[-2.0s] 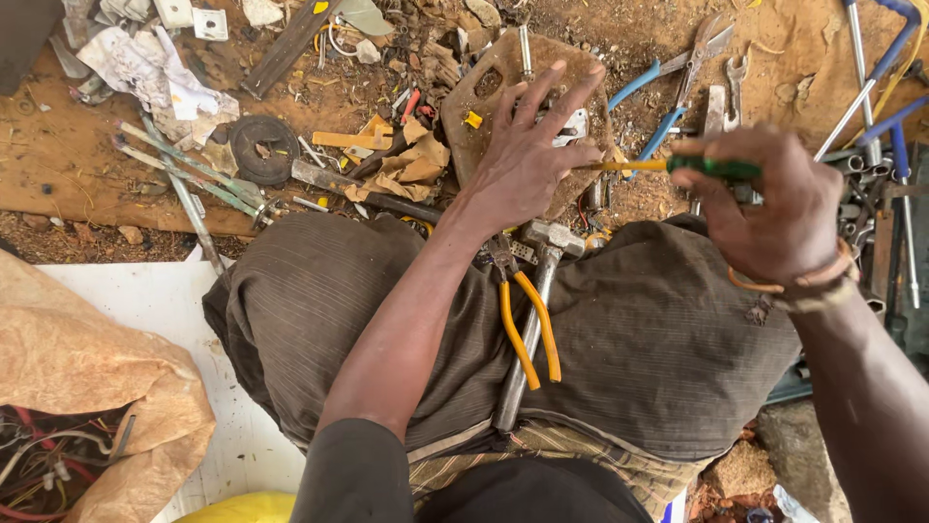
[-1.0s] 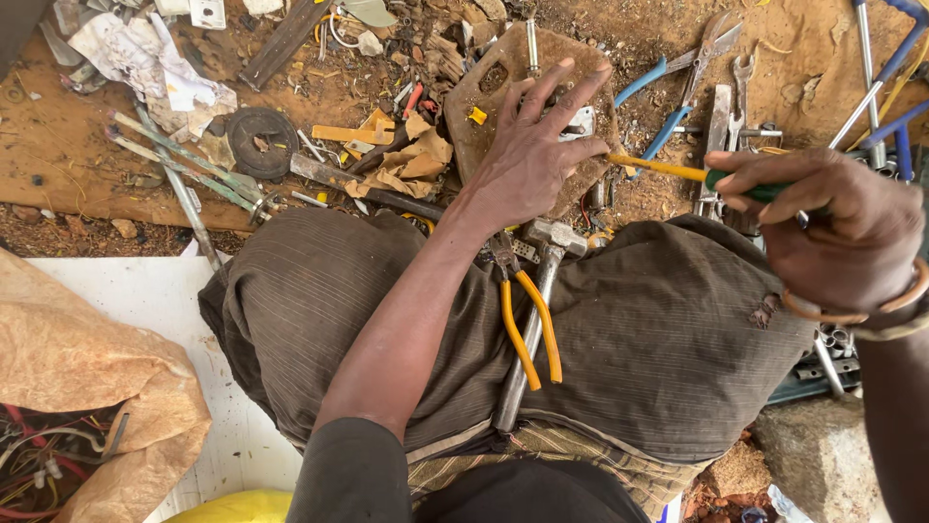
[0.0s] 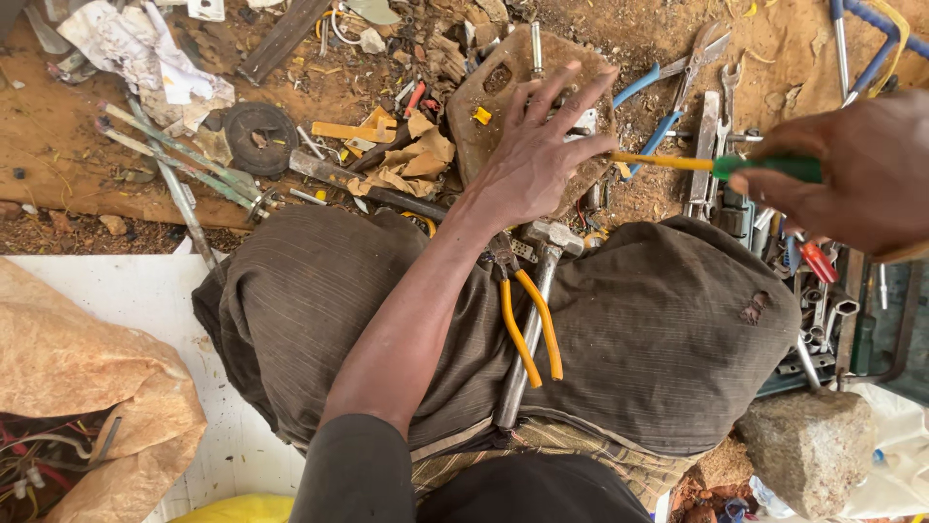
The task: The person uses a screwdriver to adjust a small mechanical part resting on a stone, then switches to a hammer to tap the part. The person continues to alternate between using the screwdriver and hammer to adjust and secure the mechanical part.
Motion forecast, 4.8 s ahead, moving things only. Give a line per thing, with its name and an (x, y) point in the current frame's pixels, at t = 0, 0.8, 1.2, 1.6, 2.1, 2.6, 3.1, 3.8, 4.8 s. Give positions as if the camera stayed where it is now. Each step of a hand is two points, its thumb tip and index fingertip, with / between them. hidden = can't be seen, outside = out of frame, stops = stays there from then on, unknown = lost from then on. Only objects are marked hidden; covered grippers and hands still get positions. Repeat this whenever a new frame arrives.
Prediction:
screwdriver with yellow shaft and green handle: (711, 166) (689, 214) (649, 187) (694, 181) (695, 171) (695, 169) (689, 184) (689, 192) (683, 172)
small electric motor with metal shaft: (569, 119) (562, 139) (565, 124) (577, 122) (575, 121) (574, 123) (575, 127) (574, 138) (574, 122)
left hand: (560, 159)/(613, 145) (567, 189)/(617, 116) (571, 172)/(630, 105) (570, 155)/(623, 155) (560, 162)/(616, 151) (556, 170)/(613, 153) (564, 169)/(615, 161) (590, 186)/(616, 174) (566, 171)/(618, 147)
right hand: (744, 181)/(765, 176) (720, 242)/(730, 228) (685, 221)/(703, 204) (718, 197)/(711, 184) (713, 189)/(721, 167) (716, 190)/(718, 167) (703, 195)/(689, 185) (745, 239)/(708, 206) (695, 183)/(698, 180)

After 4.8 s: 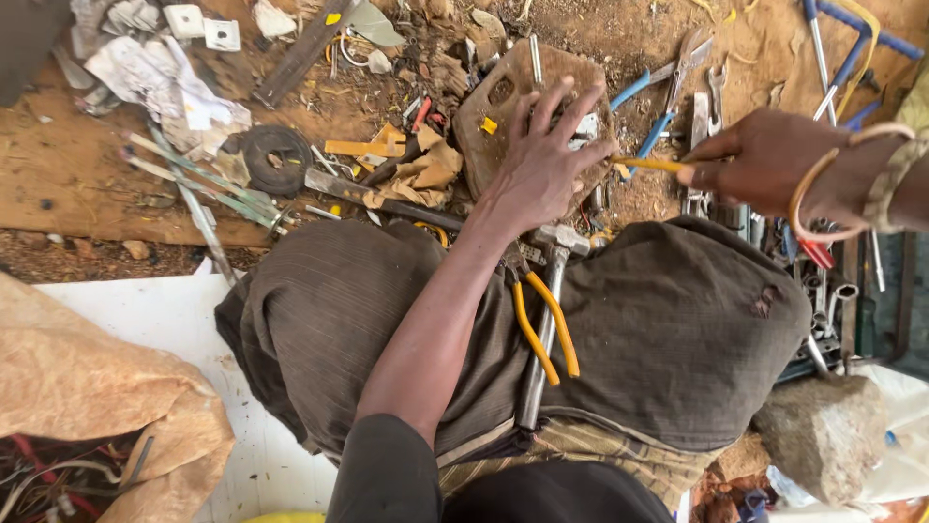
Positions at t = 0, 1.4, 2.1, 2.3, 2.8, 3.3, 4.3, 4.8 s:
screwdriver with yellow shaft and green handle: (679, 169) (670, 163) (680, 178) (684, 187) (690, 201) (718, 160) (692, 190) (685, 166)
left hand: (566, 175)/(615, 149) (549, 190)/(613, 159) (561, 184)/(612, 166) (566, 184)/(619, 173) (557, 189)/(611, 165) (571, 184)/(609, 103) (603, 176)/(611, 100) (606, 177)/(614, 94)
right hand: (692, 178)/(694, 176) (729, 210)/(693, 157) (713, 188)/(696, 176) (740, 212)/(718, 185) (747, 232)/(740, 209) (724, 208)/(732, 178) (700, 203)/(704, 191) (705, 174)/(707, 164)

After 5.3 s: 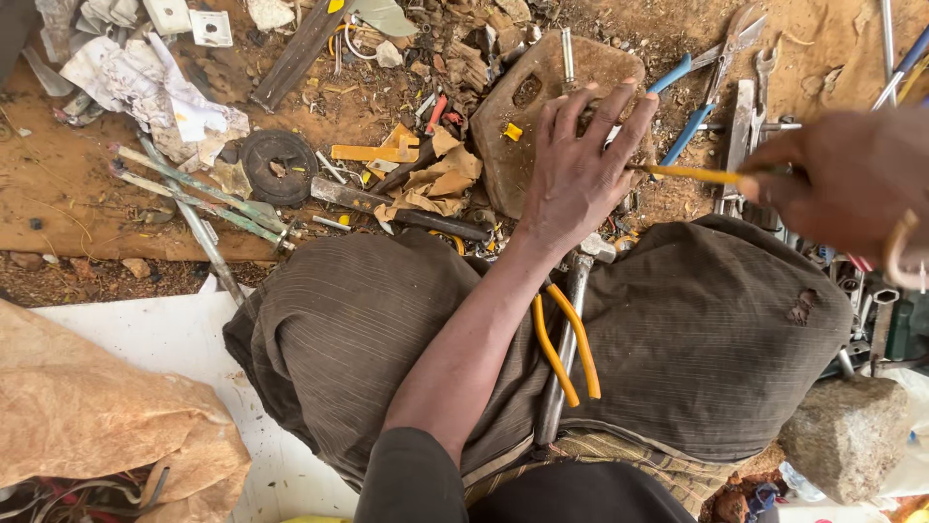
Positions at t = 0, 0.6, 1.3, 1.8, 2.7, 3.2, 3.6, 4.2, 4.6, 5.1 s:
screwdriver with yellow shaft and green handle: (729, 177) (731, 206) (738, 187) (717, 191) (732, 186) (706, 177) (699, 183) (711, 233) (721, 229) (705, 185)
small electric motor with metal shaft: (598, 128) (601, 141) (601, 132) (603, 144) (603, 130) (607, 133) (600, 137) (586, 142) stops
left hand: (636, 180)/(648, 99) (618, 179)/(660, 109) (597, 177)/(617, 81) (579, 182)/(619, 101) (600, 176)/(617, 83) (648, 181)/(635, 110) (645, 176)/(637, 114) (633, 181)/(633, 116) (634, 183)/(631, 115) (640, 174)/(632, 108)
right hand: (752, 195)/(757, 188) (760, 220)/(747, 204) (744, 221)/(732, 196) (810, 250)/(737, 190) (769, 207)/(759, 187) (768, 222)/(745, 177) (754, 236)/(727, 191) (735, 281)/(736, 247) (757, 284)/(741, 240) (722, 225)/(725, 198)

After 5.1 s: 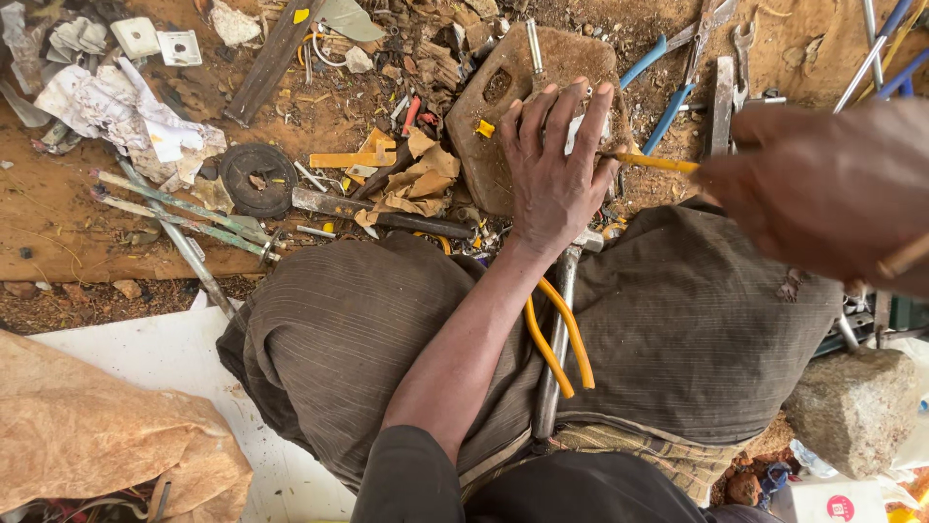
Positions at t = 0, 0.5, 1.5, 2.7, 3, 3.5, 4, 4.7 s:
screwdriver with yellow shaft and green handle: (685, 167) (692, 168) (711, 166) (721, 200) (713, 180) (676, 163) (705, 190) (663, 260)
small electric motor with metal shaft: (570, 129) (574, 129) (581, 124) (585, 128) (586, 117) (577, 115) (571, 117) (550, 131)
left hand: (622, 160)/(605, 94) (627, 158)/(610, 93) (614, 161)/(601, 83) (592, 125)/(607, 108) (596, 100)/(608, 82) (626, 163)/(620, 143) (595, 151)/(635, 122) (518, 140)/(588, 104)
right hand: (704, 206)/(706, 178) (767, 226)/(722, 163) (744, 166)/(722, 140) (768, 240)/(772, 206) (748, 215)/(739, 167) (723, 202)/(716, 171) (715, 216)/(729, 188) (672, 281)/(691, 260)

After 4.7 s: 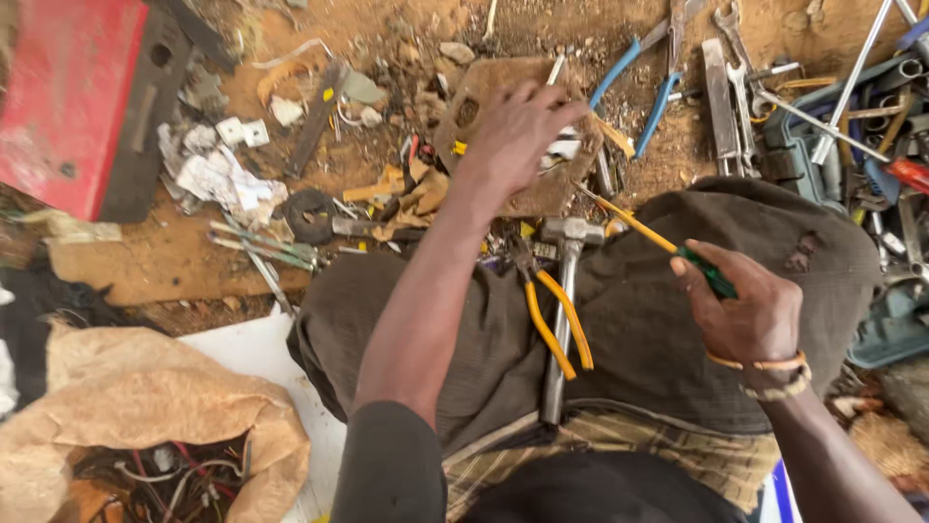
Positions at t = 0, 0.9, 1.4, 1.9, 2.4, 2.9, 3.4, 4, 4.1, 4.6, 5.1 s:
screwdriver with yellow shaft and green handle: (665, 244) (643, 257) (645, 243) (653, 233) (644, 223) (645, 231) (623, 209) (587, 202) (582, 201) (574, 203) (573, 199)
small electric motor with metal shaft: (549, 142) (514, 129) (508, 134) (508, 134) (509, 135) (508, 138) (498, 127) (490, 129) (490, 128) stops
left hand: (522, 156)/(579, 112) (553, 182)/(512, 93) (520, 181)/(513, 98) (540, 183)/(466, 78) (526, 177)/(485, 95) (523, 185)/(510, 110) (533, 151)/(503, 100) (529, 153)/(489, 84) (525, 149)/(485, 83) (517, 153)/(475, 93) (514, 153)/(477, 94)
right hand: (676, 264)/(695, 240) (656, 280)/(670, 259) (663, 266)/(668, 249) (674, 255)/(677, 239) (666, 248)/(669, 235) (662, 254)/(665, 239) (639, 247)/(638, 221) (607, 220)/(602, 213) (605, 219)/(598, 213) (584, 235)/(596, 213) (582, 234)/(592, 213)

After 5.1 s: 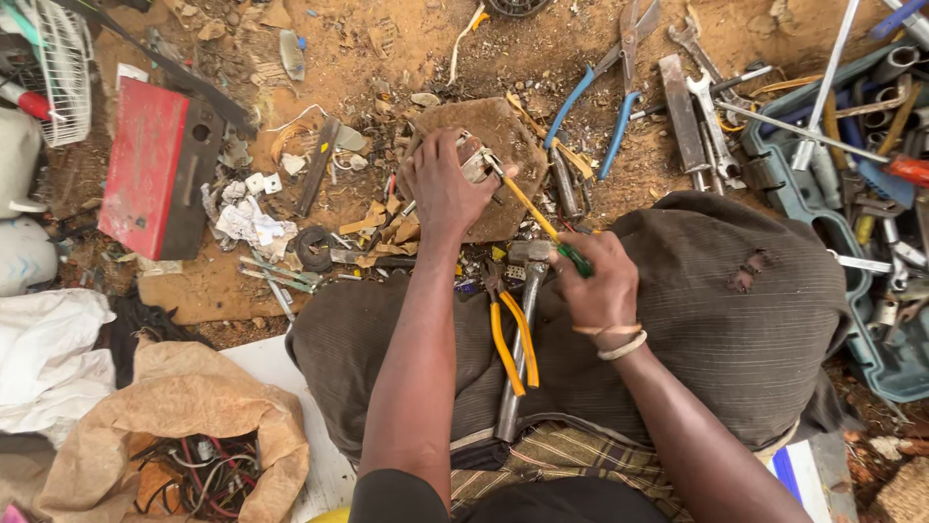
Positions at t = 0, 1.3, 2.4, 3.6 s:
screwdriver with yellow shaft and green handle: (543, 222) (550, 221) (558, 219) (605, 174)
left hand: (500, 180)/(457, 130) (512, 178)/(456, 133) (508, 177)/(460, 131) (334, 188)/(317, 176)
right hand: (554, 256)/(563, 234) (569, 236)/(559, 224) (576, 233)/(564, 220) (610, 207)/(610, 188)

